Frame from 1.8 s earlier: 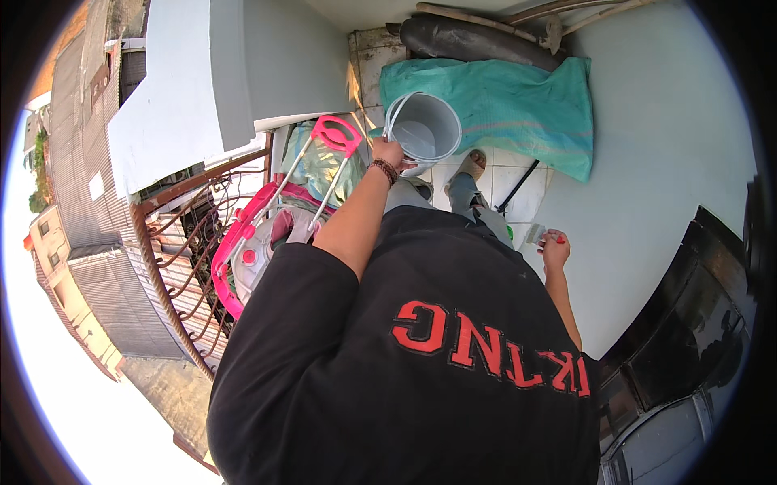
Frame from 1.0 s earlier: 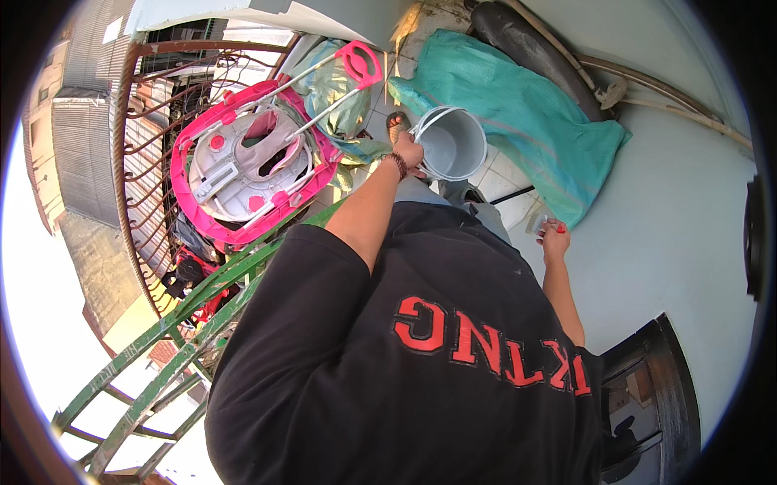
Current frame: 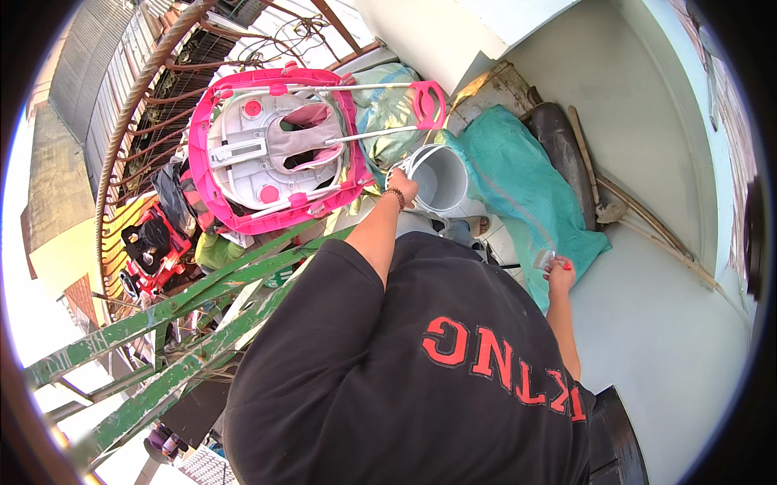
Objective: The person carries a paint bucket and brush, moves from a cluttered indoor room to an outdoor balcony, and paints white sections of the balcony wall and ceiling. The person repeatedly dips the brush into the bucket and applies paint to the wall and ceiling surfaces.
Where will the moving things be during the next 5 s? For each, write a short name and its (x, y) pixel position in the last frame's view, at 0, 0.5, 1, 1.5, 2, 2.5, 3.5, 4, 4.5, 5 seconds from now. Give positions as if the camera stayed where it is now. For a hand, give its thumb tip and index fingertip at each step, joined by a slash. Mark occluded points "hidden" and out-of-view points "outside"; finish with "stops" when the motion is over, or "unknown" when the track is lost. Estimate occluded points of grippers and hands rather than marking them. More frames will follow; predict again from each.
white paint bucket: (435, 179) (396, 172) (405, 163) (398, 156) (403, 135) (414, 130) (457, 155) (449, 175) (453, 189) (463, 181)
paintbrush with red-tipped handle: (552, 262) (547, 243) (557, 231) (552, 231) (555, 218) (519, 152) (494, 169) (506, 181) (509, 190) (521, 187)
left hand: (412, 186)/(403, 175) (378, 184)/(367, 180) (386, 178)/(377, 173) (382, 169)/(373, 165) (390, 153)/(380, 147) (400, 152)/(392, 141) (428, 171)/(425, 150) (419, 193)/(416, 173) (428, 210)/(423, 190) (439, 206)/(432, 185)
right hand: (552, 258)/(554, 256) (546, 241)/(549, 238) (554, 229)/(557, 226) (550, 227)/(553, 225) (553, 214)/(555, 211) (521, 155)/(523, 150) (501, 174)/(505, 167) (510, 185)/(513, 178) (511, 192)/(512, 184) (521, 192)/(524, 185)

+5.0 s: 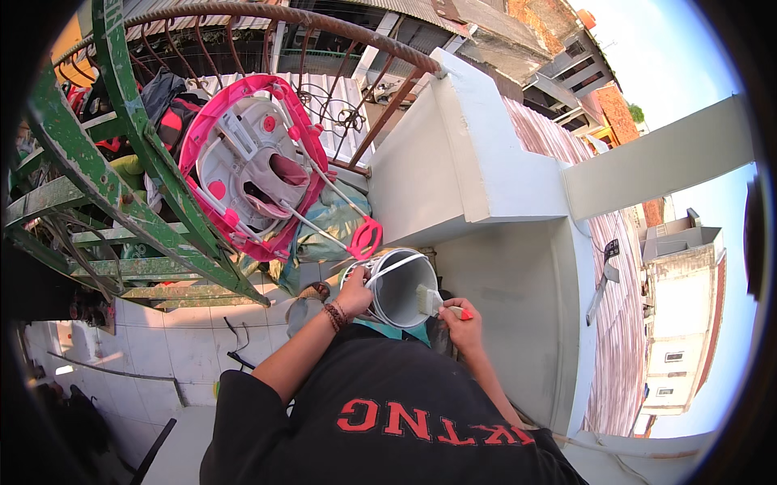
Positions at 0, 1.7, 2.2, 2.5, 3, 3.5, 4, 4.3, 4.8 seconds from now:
white paint bucket: (398, 286) (385, 231) (388, 234) (389, 237) (402, 242) (399, 246) (395, 247) (406, 267) (416, 271)
paintbrush with red-tipped handle: (442, 306) (409, 259) (414, 257) (416, 260) (427, 271) (424, 273) (417, 268) (424, 285) (430, 291)
left hand: (368, 295)/(372, 278) (352, 255)/(354, 232) (350, 256)/(360, 232) (350, 256)/(359, 232) (368, 256)/(375, 235) (364, 258)/(372, 237) (356, 255)/(369, 232) (363, 262)/(376, 243) (379, 264)/(395, 249)
right hand: (442, 309)/(444, 306) (410, 268)/(412, 261) (413, 267)/(416, 259) (415, 271)/(419, 265) (426, 280)/(429, 275) (422, 281)/(426, 276) (416, 276)/(418, 272) (418, 288)/(421, 284) (426, 296)/(429, 292)

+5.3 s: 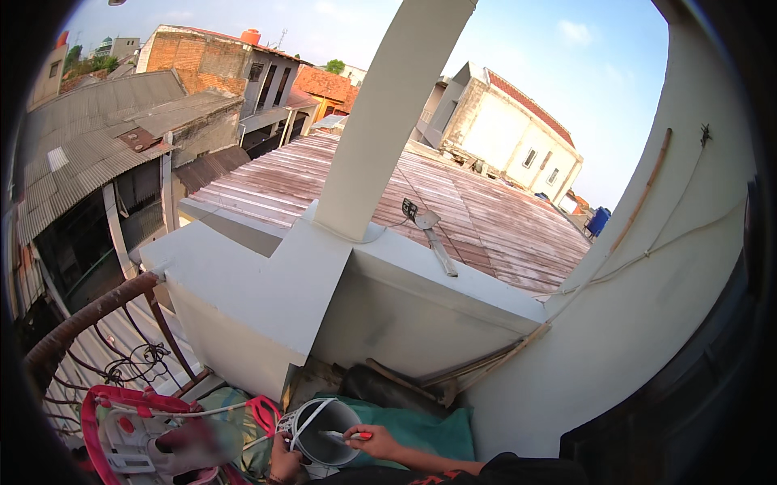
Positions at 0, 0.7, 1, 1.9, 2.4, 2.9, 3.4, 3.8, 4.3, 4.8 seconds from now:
white paint bucket: (323, 432) (313, 436) (323, 435) (374, 422) (397, 410) (432, 381) (442, 377) stops
paintbrush with red-tipped handle: (345, 436) (338, 439) (349, 436) (401, 419) (424, 398) (451, 380) (459, 377) (460, 375) (448, 373) (429, 380)
left hand: (299, 450)/(293, 431) (294, 451)/(284, 429) (302, 451)/(293, 430) (362, 451)/(342, 434) (385, 439)/(370, 420) (415, 422)/(404, 396) (429, 422)/(414, 395) stops
right hand: (348, 442)/(346, 437) (339, 445)/(337, 439) (351, 444)/(349, 437) (404, 419)/(401, 416) (427, 402)/(423, 397) (455, 385)/(451, 383) (465, 379)/(459, 378) (466, 380)/(463, 375) (455, 373)/(449, 372) (439, 377)/(427, 377)

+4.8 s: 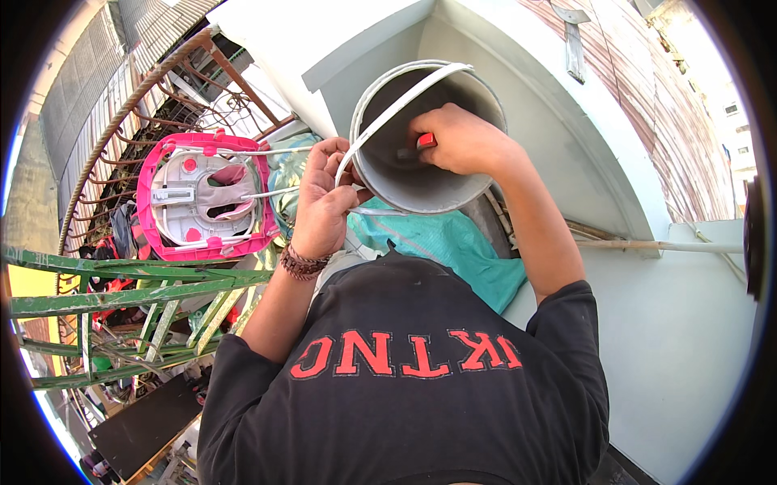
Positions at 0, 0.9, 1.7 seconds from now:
white paint bucket: (427, 137) (428, 169) (435, 132)
paintbrush with red-tipped handle: (418, 147) (426, 182) (447, 157)
left hand: (353, 199)/(352, 143) (374, 211)/(372, 172) (389, 167)/(388, 136)
right hand: (435, 151)/(420, 143) (433, 191)/(428, 183) (449, 142)/(464, 146)

